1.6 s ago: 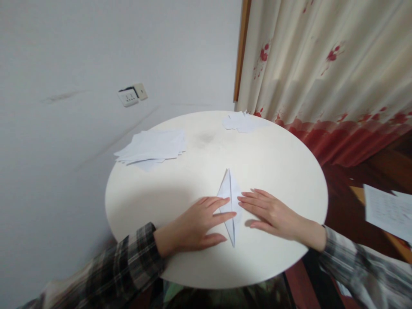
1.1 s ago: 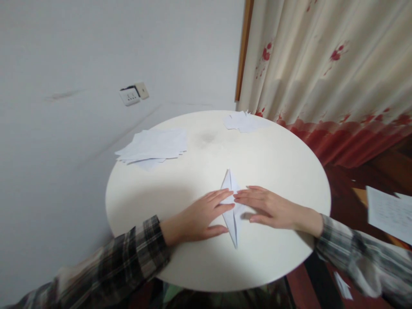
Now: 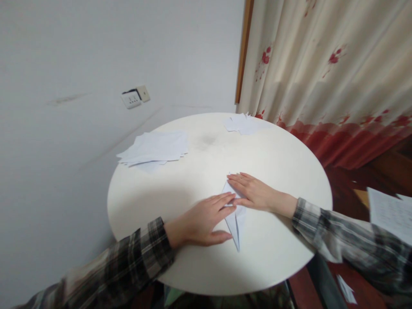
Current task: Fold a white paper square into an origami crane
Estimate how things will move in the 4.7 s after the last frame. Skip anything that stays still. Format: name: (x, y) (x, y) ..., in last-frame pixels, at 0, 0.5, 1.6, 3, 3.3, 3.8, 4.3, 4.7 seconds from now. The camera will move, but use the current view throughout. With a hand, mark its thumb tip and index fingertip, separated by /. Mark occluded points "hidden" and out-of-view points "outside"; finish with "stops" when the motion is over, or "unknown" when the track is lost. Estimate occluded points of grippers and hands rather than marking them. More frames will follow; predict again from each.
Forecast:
left hand: (231, 240)/(238, 209) (232, 239)/(237, 210) (224, 202)/(232, 195) (224, 238)/(235, 208) (226, 235)/(236, 207) (228, 233)/(236, 206) (229, 235)/(238, 206) (228, 242)/(234, 205)
right hand: (233, 206)/(227, 183) (233, 192)/(226, 174) (242, 217)/(230, 194) (241, 214)/(230, 189) (248, 216)/(236, 200) (250, 224)/(236, 202) (251, 238)/(237, 206) (254, 250)/(237, 204)

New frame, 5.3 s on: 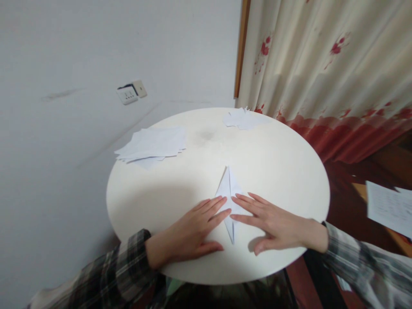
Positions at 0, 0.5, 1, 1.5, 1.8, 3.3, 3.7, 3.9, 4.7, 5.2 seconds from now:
folded white origami paper: (230, 201) (232, 200) (232, 200) (232, 200) (232, 200) (231, 203) (232, 204) (232, 204) (227, 218) (225, 222)
right hand: (257, 258)/(233, 218) (257, 262)/(233, 226) (258, 260)/(238, 226) (256, 263)/(236, 228) (258, 269)/(236, 235) (251, 286)/(228, 243) (249, 286)/(228, 243) (248, 287)/(228, 244) outside/(220, 264) outside/(216, 272)

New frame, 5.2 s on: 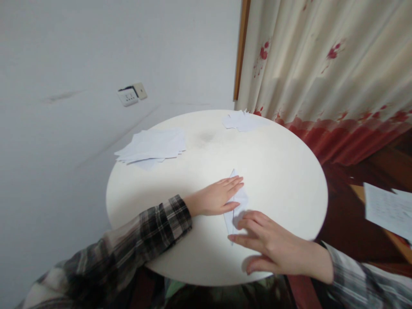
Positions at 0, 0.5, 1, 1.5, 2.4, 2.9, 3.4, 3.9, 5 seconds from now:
folded white origami paper: (235, 203) (232, 203) (231, 203) (232, 203) (237, 192) stops
left hand: (239, 206)/(246, 186) (242, 200)/(242, 179) unknown
right hand: (249, 276)/(229, 240) (246, 279)/(226, 242) (248, 200)/(236, 193) (255, 209)/(244, 200) (249, 205)/(240, 193) (248, 207)/(241, 202) (245, 201)/(248, 204) (243, 194)/(248, 199) (245, 193)/(249, 197)

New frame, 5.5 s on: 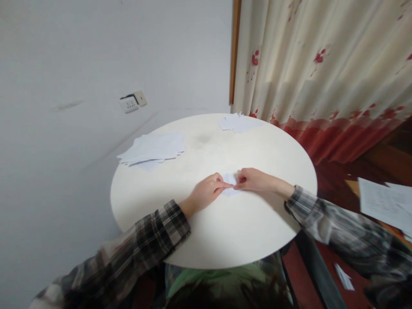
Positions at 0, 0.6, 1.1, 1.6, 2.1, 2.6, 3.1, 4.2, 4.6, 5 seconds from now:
left hand: (224, 188)/(232, 187) (225, 187)/(233, 186) (227, 187)/(235, 186) (226, 187)/(234, 186) (225, 186)/(230, 185) (225, 186)/(225, 183) (225, 187)/(226, 184) (226, 184)/(224, 187) stops
right hand: (235, 188)/(240, 190) (238, 189)/(241, 188) (244, 189)/(247, 188) (241, 178)/(242, 180) (239, 187)/(231, 184) (239, 188)/(229, 187) (240, 187)/(231, 188) stops

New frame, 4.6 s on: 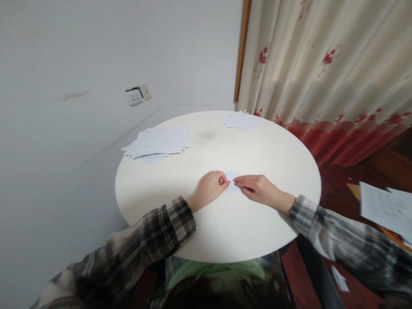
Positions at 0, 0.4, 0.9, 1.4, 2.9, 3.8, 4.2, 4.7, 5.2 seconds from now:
left hand: (227, 182)/(225, 185) (226, 182)/(225, 185) (226, 183)/(225, 185) (227, 182)/(225, 185) (223, 184)/(215, 182) (227, 193)/(232, 183) (221, 193)/(234, 185) stops
right hand: (243, 188)/(234, 187) (244, 188)/(233, 187) (243, 188)/(234, 187) (243, 190)/(233, 188) (243, 191)/(233, 187) (243, 189)/(234, 185) (248, 189)/(236, 188) (254, 195)/(244, 190) (259, 193)/(250, 180)

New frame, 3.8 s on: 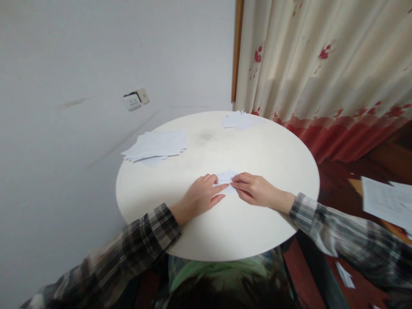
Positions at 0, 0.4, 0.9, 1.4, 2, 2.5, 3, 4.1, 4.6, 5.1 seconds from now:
folded white origami paper: (228, 181) (229, 183) (231, 183) (233, 183) (228, 191) stops
left hand: (223, 196)/(228, 186) (218, 196)/(230, 188) (216, 197)/(231, 188) (219, 196)/(233, 188) (223, 191)/(227, 183) (222, 190)/(227, 181) (223, 190)/(230, 185) (225, 204)/(229, 193) (224, 204)/(229, 194) (223, 201)/(229, 198)
right hand: (240, 192)/(230, 188) (245, 192)/(232, 190) (251, 198)/(240, 192) (256, 195)/(247, 182) (240, 238)/(225, 212) (240, 257)/(222, 218) (245, 218)/(231, 206) (235, 205)/(229, 197) stops

